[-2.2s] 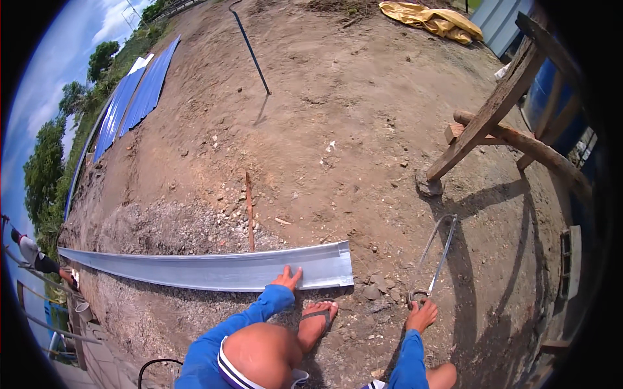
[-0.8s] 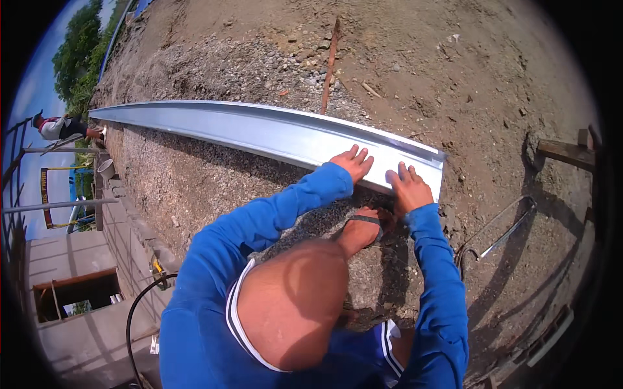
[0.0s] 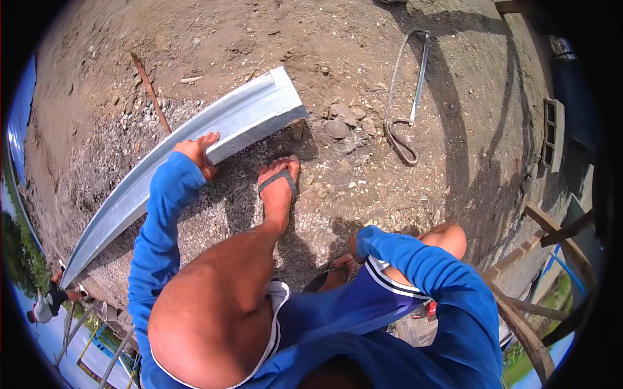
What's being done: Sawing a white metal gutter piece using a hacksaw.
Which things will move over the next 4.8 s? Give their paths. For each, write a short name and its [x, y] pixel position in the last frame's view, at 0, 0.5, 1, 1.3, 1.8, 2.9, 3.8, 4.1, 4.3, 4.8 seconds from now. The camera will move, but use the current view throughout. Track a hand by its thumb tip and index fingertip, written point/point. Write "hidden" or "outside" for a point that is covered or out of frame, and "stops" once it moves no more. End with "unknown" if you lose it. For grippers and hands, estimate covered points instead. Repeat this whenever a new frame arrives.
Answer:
long white metal gutter piece: [161, 160] [159, 162] [152, 170] [157, 163] [159, 159] [156, 166] [167, 175] [181, 164] [282, 111] hidden
left hand: [207, 170]/[214, 136] [205, 169]/[214, 135] [199, 176]/[205, 141] [205, 171]/[212, 135] [207, 170]/[214, 133] [206, 175]/[212, 137] [217, 166]/[218, 139] [226, 159]/[223, 136] [248, 133]/[244, 108] [306, 96]/[308, 66]
right hand: [358, 254]/[352, 249] [346, 278]/[334, 275] [349, 284]/[332, 283] [345, 282]/[332, 281] [349, 282]/[333, 282] [348, 282]/[336, 283] [263, 237]/[253, 234] [282, 198]/[276, 191] [366, 177]/[366, 162] unknown

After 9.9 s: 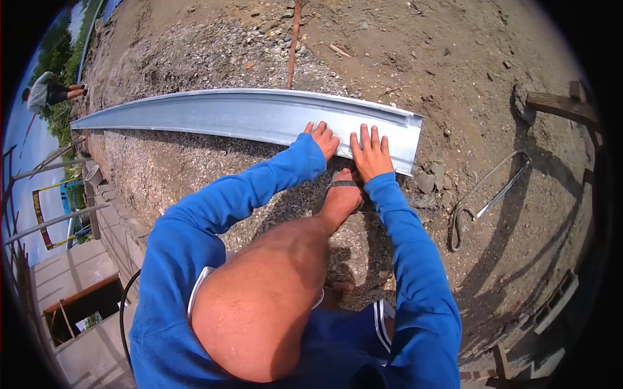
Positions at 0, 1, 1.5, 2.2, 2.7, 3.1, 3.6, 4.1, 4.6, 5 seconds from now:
long white metal gutter piece: [243, 113] [200, 108] [173, 112] [164, 109] [152, 97] [149, 97] [153, 97] [148, 97] stops
metal hacksaw: [487, 196] [487, 196] [487, 196] [487, 192] [512, 154] [443, 129] [445, 132] [445, 135] [449, 131] [447, 153]
left hand: [326, 153]/[330, 143] [308, 130]/[320, 115] [311, 116]/[319, 102] [315, 116]/[319, 103] [320, 108]/[325, 102] [320, 112]/[325, 100] [318, 113]/[321, 99] [319, 117]/[322, 102] [325, 119]/[328, 107] [325, 118]/[328, 106]
right hand: [358, 151]/[356, 135] [354, 117]/[357, 98] [454, 177]/[476, 171] [448, 220]/[458, 217] [488, 212]/[486, 219] [421, 204]/[429, 205] [415, 213]/[424, 209] [414, 217]/[425, 214] [422, 213]/[439, 200] [415, 237]/[431, 223]

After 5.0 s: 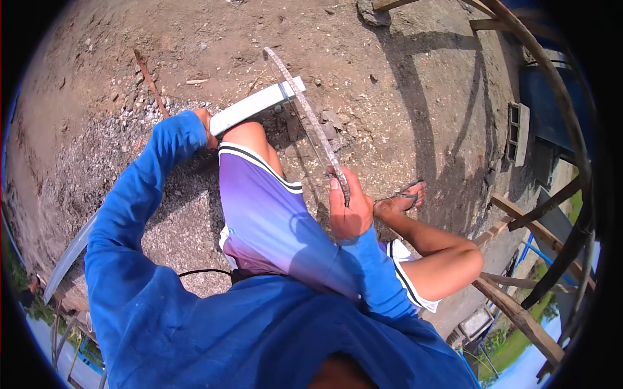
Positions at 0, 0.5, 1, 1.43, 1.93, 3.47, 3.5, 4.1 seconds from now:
long white metal gutter piece: [85, 235] [85, 235] [84, 232] [84, 235] hidden [81, 222] [79, 225] [73, 235]
metal hacksaw: [308, 117] [287, 81] [284, 83] [285, 98] [281, 97] [279, 62] [281, 69] [295, 110]
right hand: [332, 183]/[338, 165] [308, 132]/[313, 116] [307, 138]/[311, 123] [316, 158]/[319, 141] [316, 153]/[318, 134] [304, 114]/[305, 101] [305, 118]/[306, 105] [323, 173]/[322, 156]

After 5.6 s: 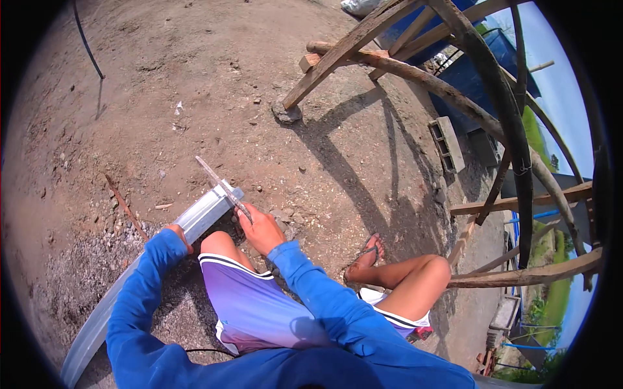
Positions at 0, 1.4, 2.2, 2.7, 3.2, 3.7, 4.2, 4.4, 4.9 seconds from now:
long white metal gutter piece: [113, 295] [114, 283] [154, 266] [156, 265] [126, 293] [113, 305] [115, 319] [130, 320] [141, 318]
metal hacksaw: [224, 189] [236, 172] [250, 205] [270, 175] [278, 178] stops
left hand: [189, 247]/[181, 240] [196, 240]/[187, 233] [206, 243]/[205, 228] [204, 273]/[193, 259] [202, 257]/[200, 253] [199, 259]/[194, 254] [150, 297]/[145, 281] [148, 296]/[142, 279] [170, 309]/[168, 293]
right hand: [241, 214]/[242, 208] [255, 185]/[260, 180] [272, 242]/[274, 235] [287, 214]/[286, 205] [257, 226]/[249, 201] [227, 218]/[208, 213] [237, 231]/[218, 221] [249, 242]/[232, 231] [262, 233]/[247, 227]

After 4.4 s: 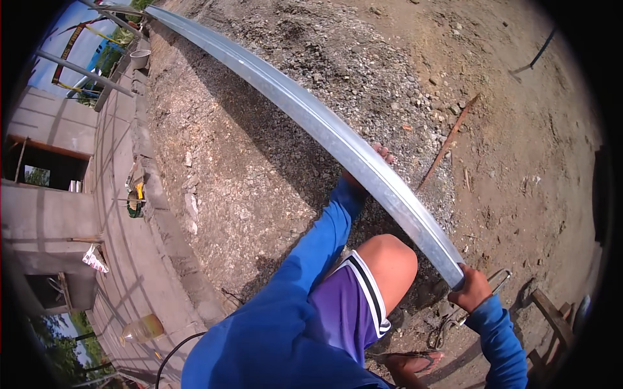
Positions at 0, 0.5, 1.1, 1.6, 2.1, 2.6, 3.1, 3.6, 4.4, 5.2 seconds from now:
long white metal gutter piece: [321, 126] [323, 141] [325, 147] [391, 196] [394, 190] [390, 187] [392, 189] [379, 185] [385, 195] [382, 195]
metal hacksaw: [461, 313] [461, 313] [461, 313] [461, 313] [461, 313] [461, 313] [484, 321] [490, 354] outside outside
left hand: [357, 155]/[379, 147] [340, 182]/[357, 178] [328, 173]/[351, 163] [380, 192]/[364, 177] [437, 274]/[463, 245] [441, 273]/[453, 258] [444, 277]/[456, 259] [455, 257]/[469, 257] [454, 295]/[462, 272] [451, 295]/[460, 270]
right hand: [451, 295]/[455, 269] [449, 299]/[450, 278] [443, 306]/[451, 288] [444, 288]/[454, 268] [441, 277]/[451, 265] [432, 343]/[440, 340] [436, 323]/[437, 321] [468, 329]/[473, 335] [434, 371]/[442, 365] [421, 379]/[436, 374]

